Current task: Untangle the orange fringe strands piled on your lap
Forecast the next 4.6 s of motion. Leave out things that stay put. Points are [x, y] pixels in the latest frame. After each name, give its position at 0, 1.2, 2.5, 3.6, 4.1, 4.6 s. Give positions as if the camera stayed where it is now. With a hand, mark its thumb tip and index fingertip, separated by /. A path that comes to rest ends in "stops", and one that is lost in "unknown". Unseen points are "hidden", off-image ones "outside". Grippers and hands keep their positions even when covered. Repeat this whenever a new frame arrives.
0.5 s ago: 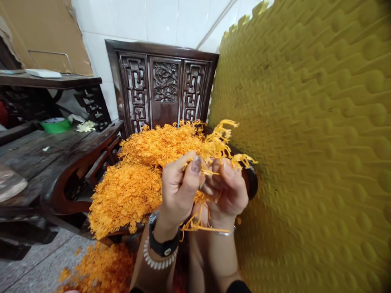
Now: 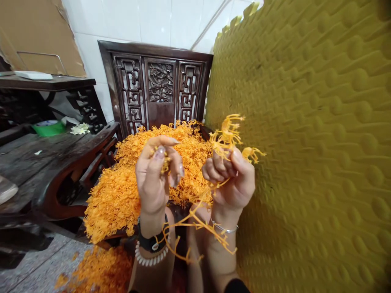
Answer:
orange branched fringe sprig: [223, 167] [212, 180] [217, 186] [231, 194] [242, 206] [233, 203]
left hand: [161, 149]/[175, 148] [196, 171]/[196, 187] [174, 152]/[180, 160] [191, 167]/[188, 187] [176, 162]/[178, 181] [204, 167]/[198, 190]
right hand: [235, 152]/[236, 175] [220, 163]/[218, 176] [218, 154]/[229, 176] [247, 168]/[240, 191] [262, 164]/[256, 186] unknown

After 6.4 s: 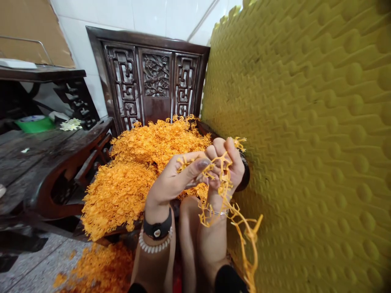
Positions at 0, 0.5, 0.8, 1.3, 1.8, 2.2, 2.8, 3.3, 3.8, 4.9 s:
orange branched fringe sprig: [224, 187] [228, 196] [243, 200] [204, 181] [197, 182] [182, 187] [183, 201] [186, 201] [195, 192] [201, 188]
left hand: [203, 158]/[207, 175] [221, 165]/[220, 185] [148, 141]/[163, 168] [188, 145]/[197, 140] [212, 175]/[183, 178] [186, 156]/[178, 175] [150, 154]/[168, 179] [176, 164]/[180, 176] [188, 168]/[194, 179] [196, 151]/[192, 175]
right hand: [229, 138]/[224, 161] [258, 138]/[234, 160] [260, 132]/[238, 156] [221, 135]/[213, 143] [189, 143]/[187, 148] [187, 150]/[191, 157] [171, 166]/[178, 180] [186, 154]/[192, 171] [199, 148]/[204, 168] [227, 143]/[224, 164]

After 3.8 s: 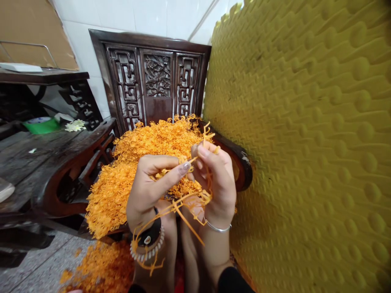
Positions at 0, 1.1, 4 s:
left hand: [188, 167]/[194, 178] [195, 150]/[191, 174] [104, 165]/[103, 172]
right hand: [198, 147]/[204, 167] [226, 142]/[225, 163] outside

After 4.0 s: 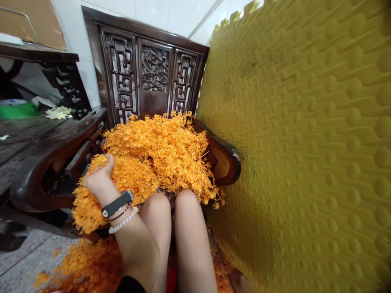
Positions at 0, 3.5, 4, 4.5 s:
orange branched fringe sprig: hidden hidden [228, 202] [213, 176]
left hand: [97, 155]/[96, 163] [209, 180]/[201, 164] [235, 182]/[232, 171] [212, 151]/[211, 130]

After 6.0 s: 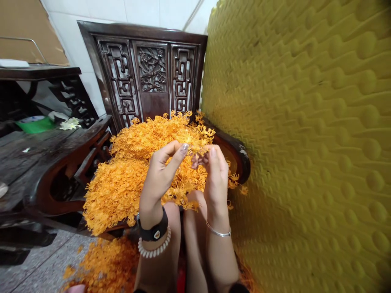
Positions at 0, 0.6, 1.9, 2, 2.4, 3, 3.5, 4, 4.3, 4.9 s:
orange branched fringe sprig: [194, 167] [214, 160] [207, 175] [207, 176] [213, 175] [213, 178] [210, 178] [209, 178] [222, 178] [215, 181]
left hand: [187, 148]/[184, 162] [212, 155]/[212, 166] [214, 160]/[211, 157] [212, 161]/[209, 161] [224, 163]/[222, 168] [183, 140]/[186, 154] [206, 150]/[203, 166] [215, 156]/[207, 170] [221, 161]/[217, 176] [201, 144]/[204, 150]
right hand: [210, 148]/[201, 156] [215, 154]/[211, 154] [217, 154]/[218, 152] [216, 154]/[218, 152] [227, 153]/[226, 153] [245, 150]/[241, 162] [219, 159]/[219, 169] [217, 161]/[223, 179] [237, 178]/[237, 193] [230, 155]/[226, 167]

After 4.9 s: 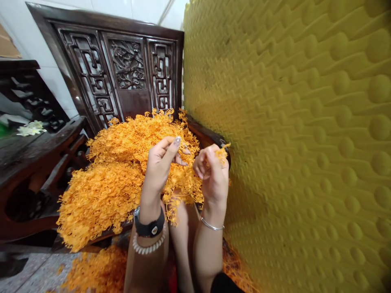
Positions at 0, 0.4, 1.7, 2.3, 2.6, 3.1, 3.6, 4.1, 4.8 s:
orange branched fringe sprig: [195, 175] [193, 170] [189, 183] [189, 214] [184, 209] [182, 208] [196, 200] [199, 200] [200, 206]
left hand: [180, 141]/[184, 146] [188, 147]/[183, 128] [192, 144]/[181, 164] [94, 138]/[107, 147] [145, 139]/[147, 134] [209, 166]/[199, 176] [168, 137]/[167, 159] [213, 162]/[216, 171] [229, 180]/[205, 185]
right hand: [208, 149]/[205, 161] [194, 153]/[197, 136] [191, 153]/[196, 171] [200, 175]/[204, 200] [202, 152]/[196, 170] [205, 147]/[204, 163] [261, 149]/[244, 165] [265, 151]/[252, 165] [270, 156]/[272, 160]

